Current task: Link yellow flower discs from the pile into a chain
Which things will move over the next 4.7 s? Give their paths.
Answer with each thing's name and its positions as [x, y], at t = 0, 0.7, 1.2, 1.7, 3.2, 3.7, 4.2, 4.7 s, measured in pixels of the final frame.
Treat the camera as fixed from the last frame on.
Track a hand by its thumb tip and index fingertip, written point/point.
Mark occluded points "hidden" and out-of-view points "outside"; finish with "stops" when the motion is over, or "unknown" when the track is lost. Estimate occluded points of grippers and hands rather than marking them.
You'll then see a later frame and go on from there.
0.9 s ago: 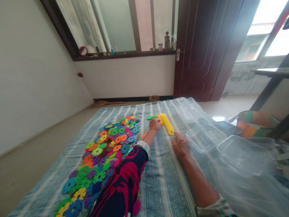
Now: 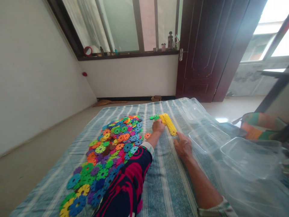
yellow flower disc: hidden hidden hidden hidden [149, 137] [176, 133] stops
left hand: [162, 125]/[163, 124] [133, 131]/[135, 131] [122, 146]/[123, 148] [109, 147]/[110, 148] [145, 137]/[146, 137] [172, 133]/[173, 132] [170, 134]/[172, 134] [170, 135]/[171, 135]
right hand: [176, 140]/[175, 133] [176, 141]/[177, 134] [177, 142]/[177, 135] [176, 141]/[177, 135] [180, 140]/[178, 131] [179, 140]/[176, 132] [176, 140]/[174, 139] [174, 140]/[174, 139]

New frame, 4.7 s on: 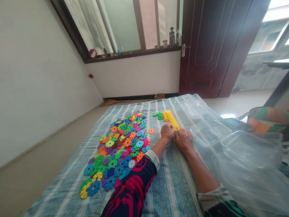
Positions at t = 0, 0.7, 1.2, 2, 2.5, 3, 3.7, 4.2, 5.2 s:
yellow flower disc: hidden hidden hidden hidden hidden [142, 127] [177, 129] stops
left hand: [173, 130]/[174, 130] [124, 133]/[125, 133] [117, 139]/[118, 138] [112, 138]/[110, 137] unknown

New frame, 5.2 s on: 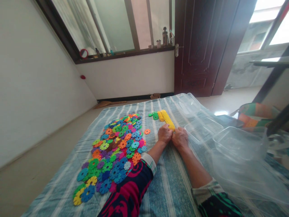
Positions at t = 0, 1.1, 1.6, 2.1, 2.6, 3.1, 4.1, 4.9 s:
yellow flower disc: [173, 128] [172, 129] [173, 129] [173, 129] [173, 129] [172, 129] [162, 120] [164, 120]
left hand: [170, 131]/[170, 128] [168, 131]/[170, 127] [169, 131]/[170, 127] [170, 132]/[171, 128] [170, 132]/[171, 128] [169, 132]/[170, 130] [160, 122]/[162, 121] [162, 121]/[162, 120]

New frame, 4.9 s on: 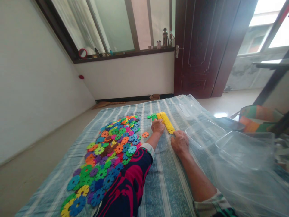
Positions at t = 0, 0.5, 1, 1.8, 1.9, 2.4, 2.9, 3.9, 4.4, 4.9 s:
left hand: [162, 124]/[162, 122] [163, 124]/[163, 122] [163, 124]/[162, 122] [161, 125]/[160, 123] [161, 125]/[160, 123] [160, 125]/[159, 124] [137, 131]/[138, 130] [123, 167]/[124, 164] [112, 162]/[116, 160] [125, 158]/[127, 152]

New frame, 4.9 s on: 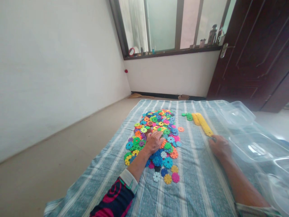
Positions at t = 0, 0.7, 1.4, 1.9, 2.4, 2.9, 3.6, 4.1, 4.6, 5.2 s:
yellow flower disc: hidden [155, 132] [156, 132] [156, 132] [160, 134] [166, 137] [168, 138] [168, 137] [177, 142] [177, 143]
left hand: [163, 138]/[163, 135] [154, 134]/[156, 132] [154, 133]/[156, 135] [154, 131]/[156, 132] [159, 132]/[160, 133] [165, 135]/[167, 137] [166, 136]/[168, 138] [166, 136]/[168, 137] [173, 143]/[176, 143] [175, 144]/[176, 147]
right hand: [210, 139]/[211, 136] [210, 140]/[211, 137] [211, 139]/[211, 136] [211, 139]/[211, 136] [211, 139]/[211, 135] [211, 138]/[211, 135] [211, 138]/[211, 135] [212, 137]/[211, 134] [187, 141]/[186, 141] [178, 145]/[177, 149]

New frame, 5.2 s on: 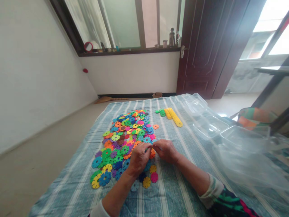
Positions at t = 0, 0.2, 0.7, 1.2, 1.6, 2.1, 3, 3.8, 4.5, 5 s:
yellow flower disc: [152, 146] [152, 141] [168, 117] [170, 117] stops
yellow flower disc: hidden hidden hidden hidden hidden hidden [131, 143] [128, 142] [126, 142] [163, 131]
left hand: [150, 147]/[153, 149] [150, 141]/[152, 144] [166, 119]/[167, 119] [168, 118]/[169, 118] [159, 121]/[160, 120] [142, 132]/[138, 131] [133, 143]/[133, 140] [129, 145]/[128, 141] [128, 144]/[128, 142] [160, 130]/[162, 130]
right hand: [154, 147]/[154, 151] [162, 138]/[160, 141] [179, 127]/[177, 125] [178, 127]/[176, 125] [179, 129]/[177, 127] [178, 131]/[177, 128] [178, 131]/[177, 128] [179, 129]/[176, 127] [182, 126]/[180, 125] [184, 126]/[182, 123]

